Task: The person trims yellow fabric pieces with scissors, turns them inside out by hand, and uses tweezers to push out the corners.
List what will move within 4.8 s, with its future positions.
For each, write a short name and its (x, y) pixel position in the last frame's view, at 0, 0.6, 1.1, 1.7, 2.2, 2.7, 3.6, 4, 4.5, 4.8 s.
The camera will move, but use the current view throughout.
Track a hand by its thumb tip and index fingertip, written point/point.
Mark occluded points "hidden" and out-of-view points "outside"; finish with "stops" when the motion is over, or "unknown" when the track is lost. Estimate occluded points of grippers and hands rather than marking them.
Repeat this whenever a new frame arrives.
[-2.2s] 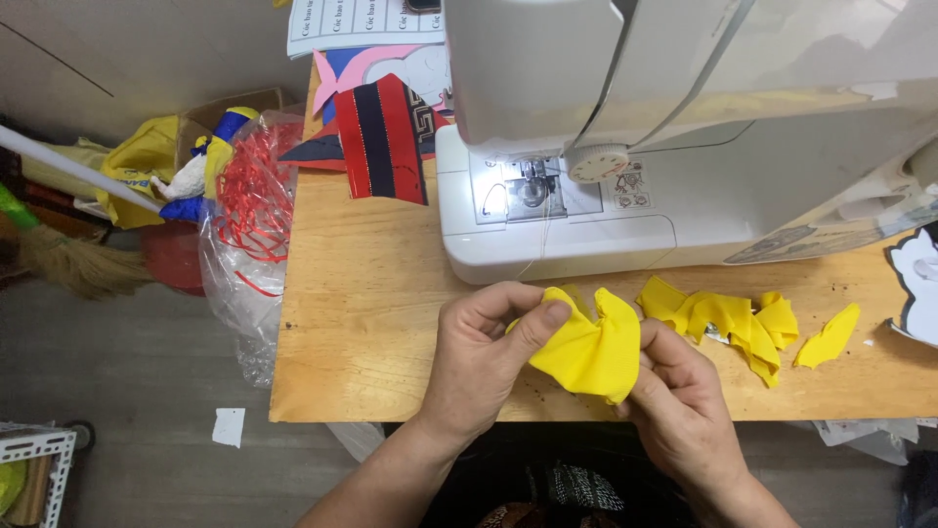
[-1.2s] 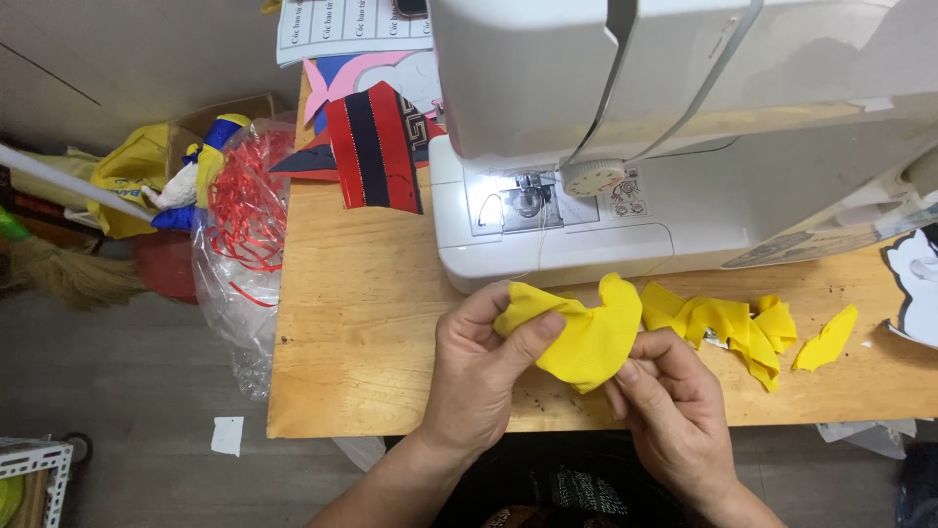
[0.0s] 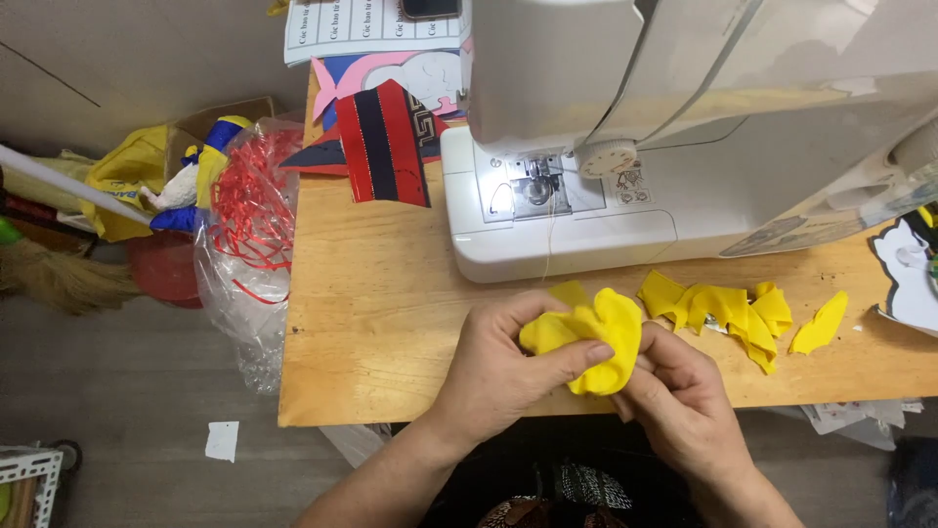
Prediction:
yellow sewn fabric piece: (591, 339) (609, 360) (595, 351) (595, 344) (592, 342) (593, 338) (587, 335) (597, 343) (591, 335) (592, 343)
left hand: (606, 350)/(582, 334) (616, 365)/(601, 367) (578, 336)/(567, 345) (577, 326)/(576, 319) (576, 314)/(574, 298) (581, 316)/(576, 304) (575, 303)/(569, 299) (586, 314)/(585, 323) (577, 305)/(571, 300) (601, 320)/(590, 311)
right hand: (620, 366)/(612, 371) (631, 386)/(621, 385) (632, 376)/(617, 368) (626, 373)/(616, 366) (623, 369)/(611, 359) (623, 363)/(612, 357) (620, 361)/(603, 347) (625, 367)/(617, 362) (626, 359)/(611, 348) (622, 363)/(612, 365)

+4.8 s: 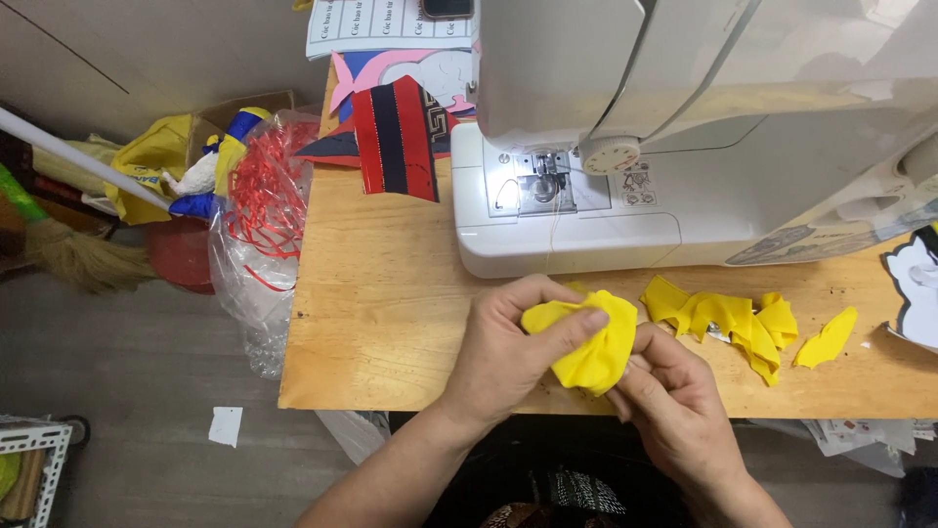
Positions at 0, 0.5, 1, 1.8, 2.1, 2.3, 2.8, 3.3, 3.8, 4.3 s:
yellow sewn fabric piece: (589, 340) (598, 337) (604, 328) (603, 327) (607, 329) (611, 324) (603, 321) (615, 327) (599, 318) (605, 329)
left hand: (598, 317)/(588, 307) (596, 318)/(586, 317) (593, 315)/(594, 308) (589, 303)/(588, 323) (594, 308)/(593, 326) (606, 315)/(605, 331) (583, 292)/(582, 308) (610, 322)/(613, 320) (571, 294)/(577, 296) (590, 310)/(593, 319)
right hand: (618, 362)/(609, 364) (623, 363)/(611, 359) (628, 355)/(610, 344) (628, 348)/(606, 332) (631, 348)/(611, 334) (629, 343)/(605, 320) (627, 346)/(606, 329) (628, 346)/(608, 325) (636, 351)/(620, 351) (637, 354)/(618, 344)

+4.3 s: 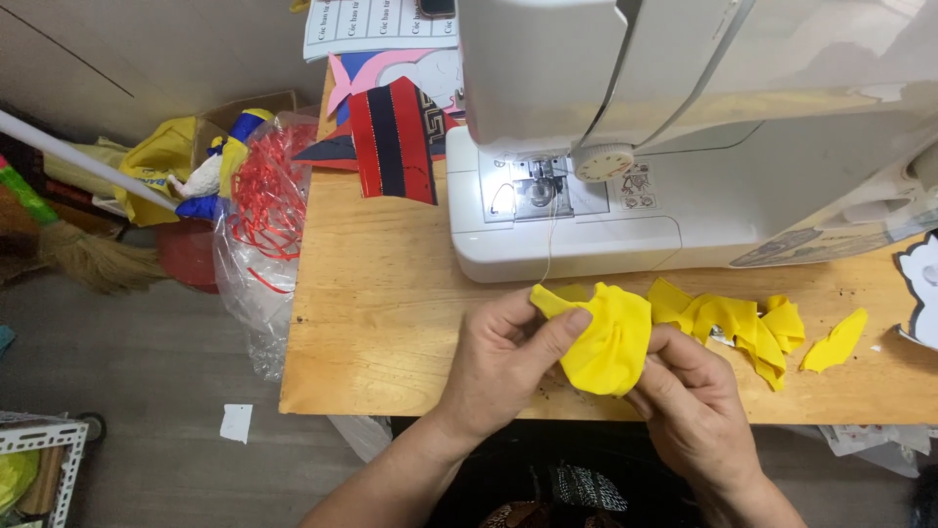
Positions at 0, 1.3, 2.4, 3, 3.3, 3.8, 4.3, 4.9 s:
yellow sewn fabric piece: (601, 337) (594, 331) (599, 327) (594, 337) (589, 351) (591, 365) (595, 347) (597, 346)
left hand: (584, 320)/(588, 329) (551, 295)/(560, 292) (563, 304)/(577, 293) (562, 306)/(563, 306) (540, 320)/(555, 281) (562, 325)/(555, 307) (576, 327)/(561, 324) (586, 326)/(574, 328)
right hand: (635, 361)/(616, 351) (629, 369)/(614, 350) (631, 362)/(619, 350) (633, 368)/(620, 365) (642, 374)/(621, 376) (622, 390)/(600, 392) (622, 379)/(614, 385) (621, 372)/(615, 376)

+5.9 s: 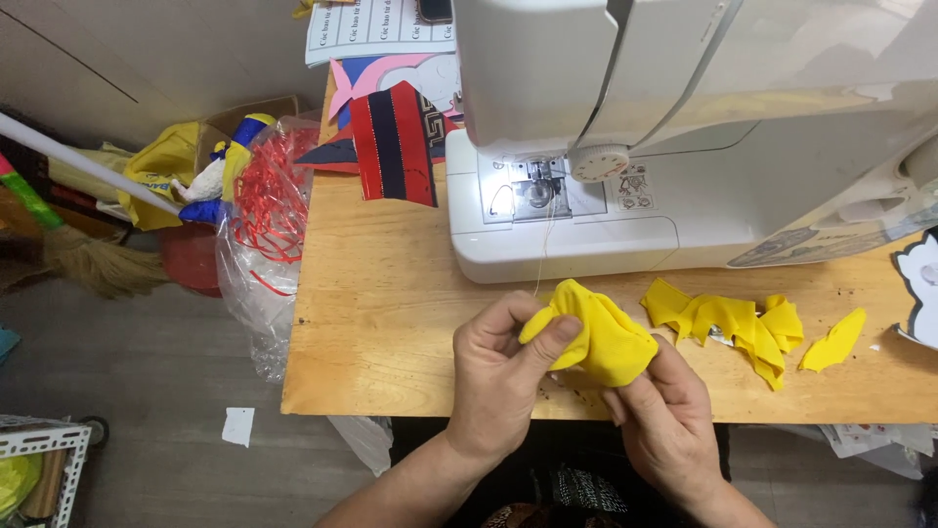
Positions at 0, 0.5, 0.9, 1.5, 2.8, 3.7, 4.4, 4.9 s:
yellow sewn fabric piece: (594, 333) (593, 337) (576, 332) (587, 334) (570, 326) (579, 336) (569, 330) (564, 323)
left hand: (570, 321)/(554, 335) (569, 318)/(565, 325) (553, 306)/(550, 303) (572, 313)/(566, 320) (550, 301)/(546, 300) (565, 314)/(566, 314) (539, 304)/(537, 298) (531, 305)/(523, 297)
right hand: (621, 371)/(608, 323) (623, 374)/(609, 364) (619, 372)/(605, 370) (619, 374)/(603, 349) (619, 371)/(611, 369) (613, 372)/(598, 363) (619, 371)/(615, 375) (632, 367)/(624, 363)

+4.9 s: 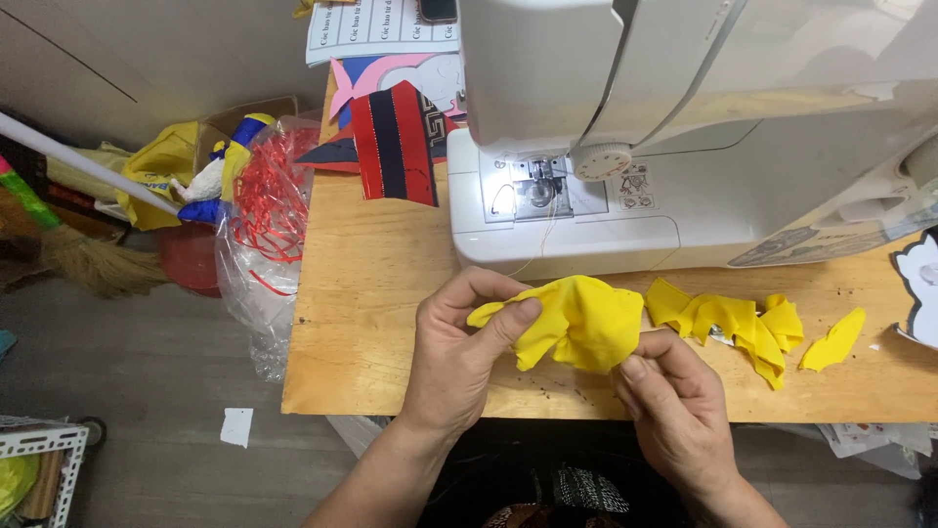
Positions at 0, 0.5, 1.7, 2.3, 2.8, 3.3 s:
yellow sewn fabric piece: (566, 323) (570, 324) (575, 341) (575, 330) (561, 315) (584, 336)
left hand: (533, 304)/(525, 296) (505, 288)/(524, 303) (573, 347)/(562, 307) (565, 323)/(562, 301) (563, 312)/(565, 295) (600, 355)/(603, 340)

